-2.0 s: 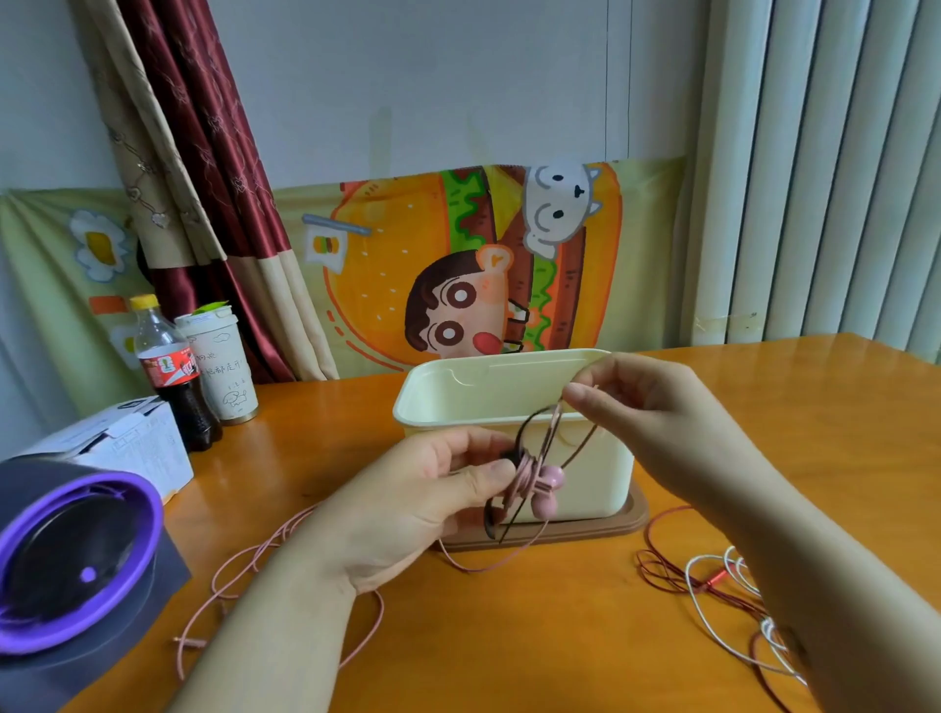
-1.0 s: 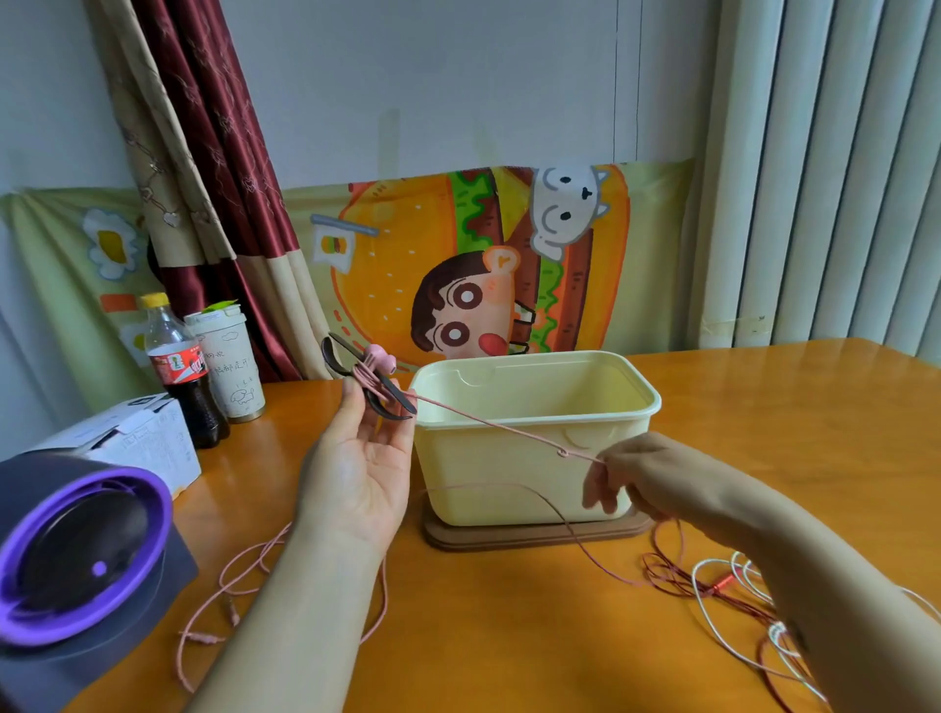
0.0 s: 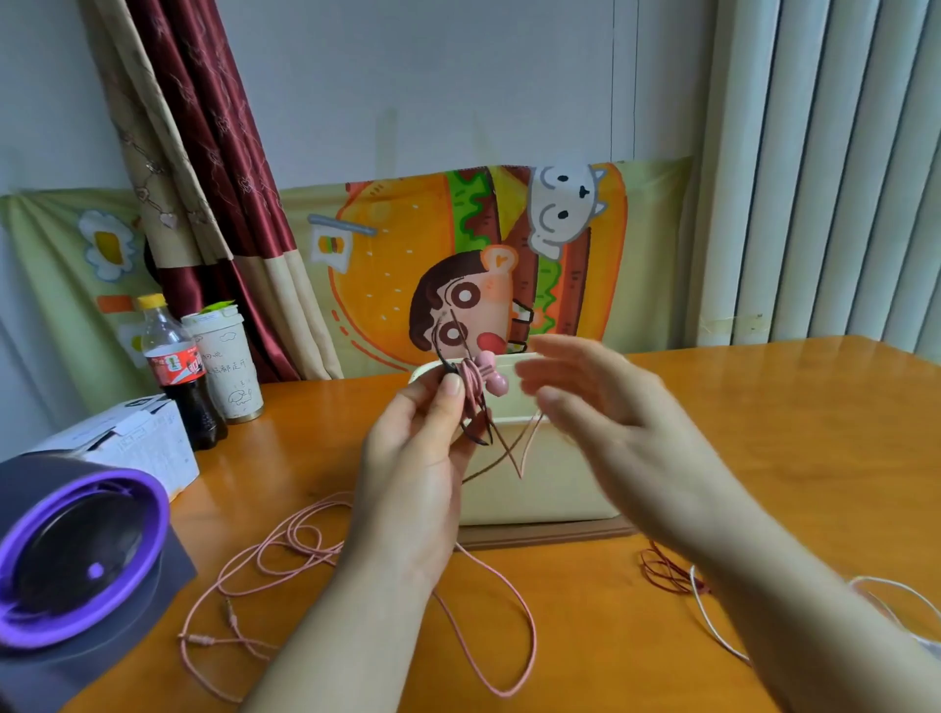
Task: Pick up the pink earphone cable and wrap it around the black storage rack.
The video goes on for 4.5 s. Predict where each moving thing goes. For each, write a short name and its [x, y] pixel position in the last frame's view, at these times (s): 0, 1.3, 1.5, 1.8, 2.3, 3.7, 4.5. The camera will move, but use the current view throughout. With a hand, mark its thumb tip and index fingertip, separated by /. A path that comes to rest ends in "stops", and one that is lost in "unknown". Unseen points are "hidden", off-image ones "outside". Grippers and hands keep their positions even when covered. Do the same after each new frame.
black cable storage rack: [462, 382] [532, 455] [518, 478] [501, 446] [542, 476] [449, 411] [503, 449]
pink earphone cable: [479, 388] [544, 464] [536, 483] [509, 452] [560, 479] [461, 411] [513, 454]
left hand: [456, 374]/[485, 360] [528, 449]/[544, 438] [525, 459]/[541, 459] [499, 434]/[525, 435] [538, 465]/[561, 454] [447, 400]/[486, 395] [494, 439]/[517, 434]
right hand: [530, 387]/[514, 332] [551, 446]/[557, 432] [540, 449]/[543, 442] [486, 496]/[493, 495] [573, 422]/[585, 417] [519, 516]/[484, 530] [557, 394]/[543, 393]

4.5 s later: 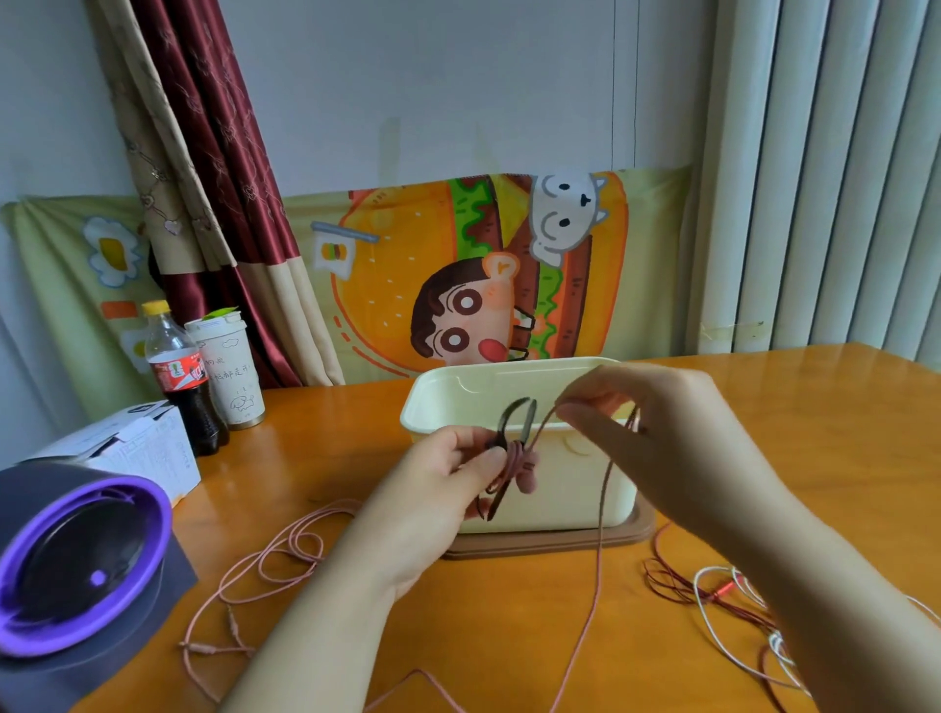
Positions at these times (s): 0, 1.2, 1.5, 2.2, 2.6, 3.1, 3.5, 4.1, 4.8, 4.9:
black cable storage rack: [506, 457] [464, 413] [476, 426] [528, 468] [539, 484] [545, 480] [483, 406] [504, 440] [505, 456] [511, 458]
pink earphone cable: [516, 463] [476, 414] [487, 428] [542, 474] [551, 494] [560, 486] [494, 411] [514, 440] [517, 464] [522, 467]
left hand: [497, 447]/[519, 442] [459, 406]/[500, 406] [470, 414]/[509, 417] [525, 455]/[535, 442] [530, 479]/[545, 467] [542, 474]/[553, 453] [478, 406]/[522, 398] [496, 432]/[528, 427] [499, 445]/[502, 427] [504, 448]/[511, 433]
right hand: [560, 403]/[546, 402] [502, 494]/[467, 488] [499, 506]/[465, 501] [561, 416]/[562, 423] [599, 399]/[608, 422] [593, 382]/[582, 424] [498, 470]/[488, 511] [511, 462]/[502, 502] [579, 416]/[563, 417] [583, 422]/[567, 407]

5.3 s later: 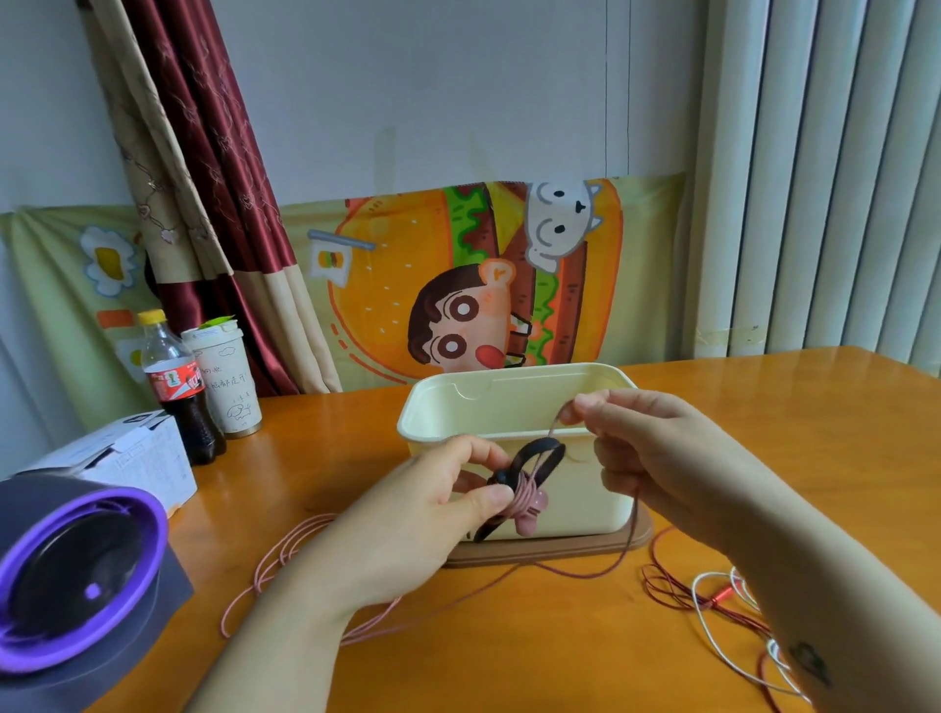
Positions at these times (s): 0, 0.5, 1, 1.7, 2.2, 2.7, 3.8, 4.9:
black cable storage rack: [515, 484] [478, 425] [452, 428] [458, 403] [466, 401] [482, 421] [542, 483] [485, 421]
pink earphone cable: [526, 497] [488, 425] [463, 431] [474, 412] [479, 407] [495, 426] [556, 491] [497, 422]
left hand: [507, 477]/[518, 459] [472, 421]/[514, 408] [448, 420]/[486, 416] [463, 391]/[472, 380] [458, 399]/[492, 384] [474, 417]/[511, 402] [533, 481]/[550, 459] [478, 423]/[515, 402]
right hand: [574, 398]/[553, 422] [497, 487]/[483, 513] [487, 519]/[457, 532] [527, 429]/[519, 350] [500, 465]/[498, 507] [532, 449]/[528, 485] [593, 376]/[591, 407] [505, 477]/[510, 515]

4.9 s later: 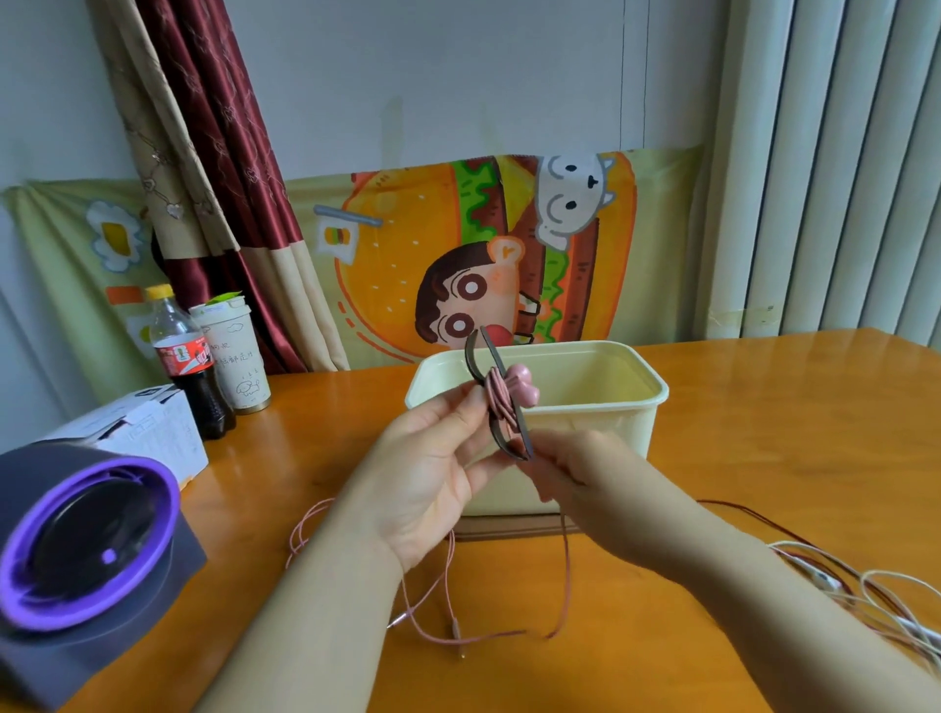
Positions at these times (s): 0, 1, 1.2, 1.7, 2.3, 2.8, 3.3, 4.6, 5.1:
black cable storage rack: [496, 394] [508, 417] [506, 420] [522, 429] [539, 460] [547, 483] [571, 445] [492, 371] [487, 371]
pink earphone cable: [507, 395] [520, 420] [516, 422] [533, 429] [551, 464] [561, 491] [587, 456] [505, 368] [512, 372]
left hand: [488, 396]/[525, 375] [502, 413]/[539, 403] [507, 412]/[539, 402] [515, 420]/[553, 412] [532, 454]/[545, 425] [542, 481]/[567, 453] [566, 452]/[577, 402] [481, 371]/[502, 339] unknown
right hand: [514, 452]/[519, 488] [568, 475]/[545, 497] [576, 477]/[554, 497] [566, 462]/[554, 494] [557, 413]/[572, 399] [608, 420]/[593, 390] [576, 410]/[580, 395] [533, 431]/[493, 369] [518, 406]/[503, 410]

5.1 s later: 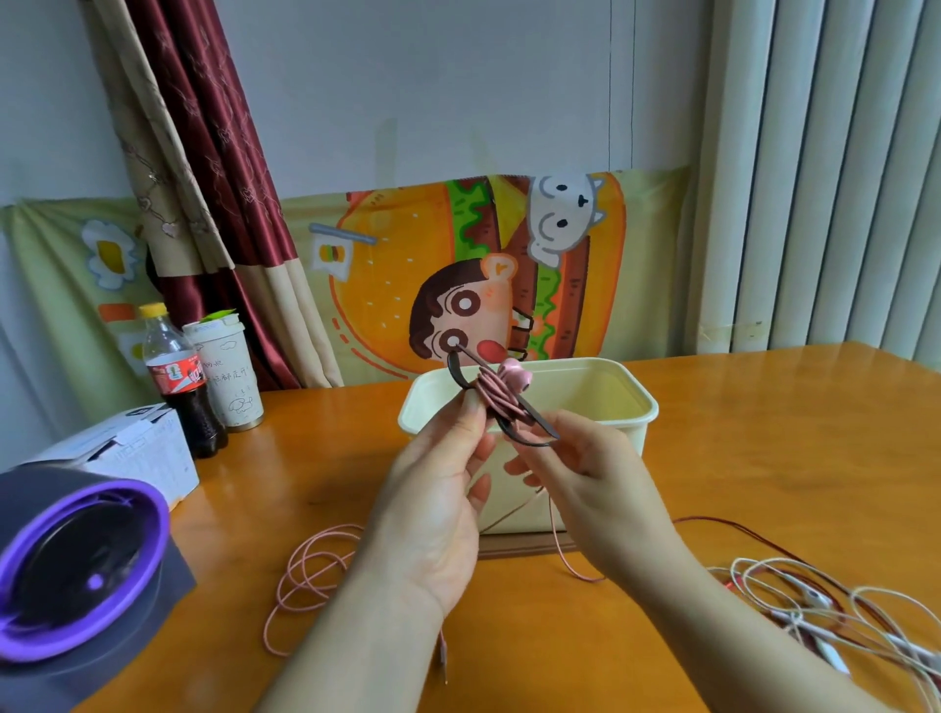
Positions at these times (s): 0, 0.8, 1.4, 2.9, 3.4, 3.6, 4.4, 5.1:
black cable storage rack: [478, 392] [471, 392] [480, 404] [552, 455] [499, 414] [471, 413] [486, 427] [565, 500]
pink earphone cable: [503, 393] [482, 389] [491, 403] [566, 465] [508, 412] [483, 410] [498, 430] [585, 506]
right hand: [509, 427]/[494, 430] [534, 437]/[503, 448] [535, 428]/[522, 434] [553, 392]/[545, 412] [508, 457]/[502, 492] [509, 475]/[479, 471] [526, 491]/[508, 512] [586, 437]/[582, 412]

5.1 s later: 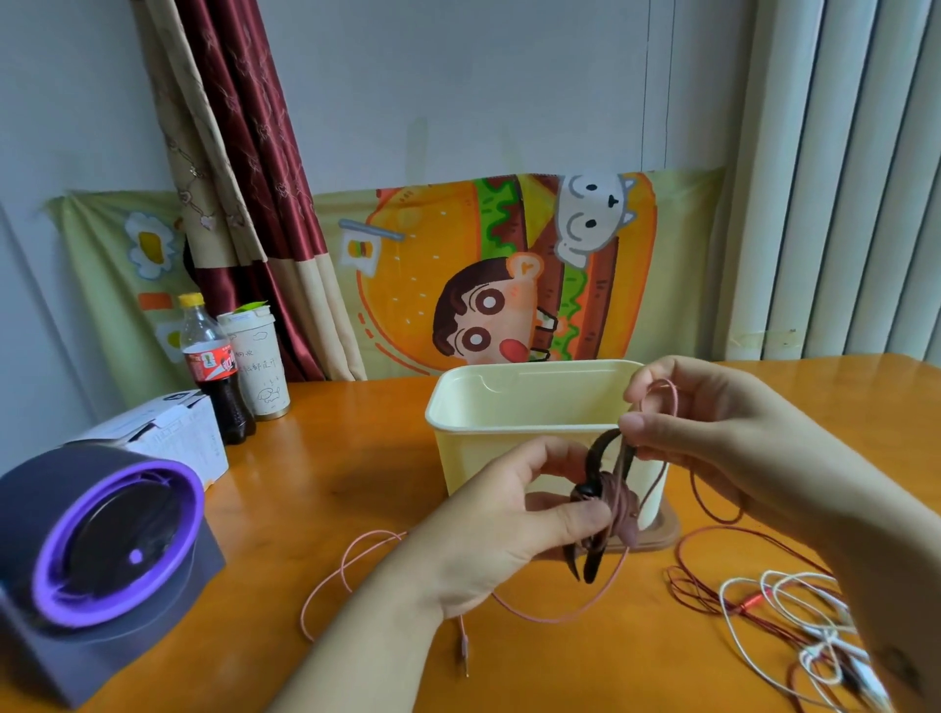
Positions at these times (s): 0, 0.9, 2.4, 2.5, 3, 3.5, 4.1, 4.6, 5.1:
black cable storage rack: [595, 500] [603, 477] [346, 364] [328, 363] [489, 373] [531, 391] [510, 411] [512, 416] [596, 467]
pink earphone cable: [617, 507] [621, 482] [349, 355] [325, 352] [485, 361] [534, 379] [515, 400] [525, 411] [614, 466]
left hand: [612, 508]/[606, 470] [606, 482]/[591, 418] [351, 359]/[357, 341] [331, 358]/[337, 344] [493, 384]/[507, 357] [533, 396]/[558, 368] [520, 409]/[538, 387] [528, 424]/[541, 395] [598, 507]/[599, 438]
right hand: [623, 437]/[617, 412] [585, 430]/[579, 423] [682, 468]/[686, 497] [707, 455]/[709, 486] [611, 405]/[607, 376] [536, 443]/[530, 489] [553, 456]/[535, 469] [554, 440]/[541, 466] [616, 390]/[600, 392]

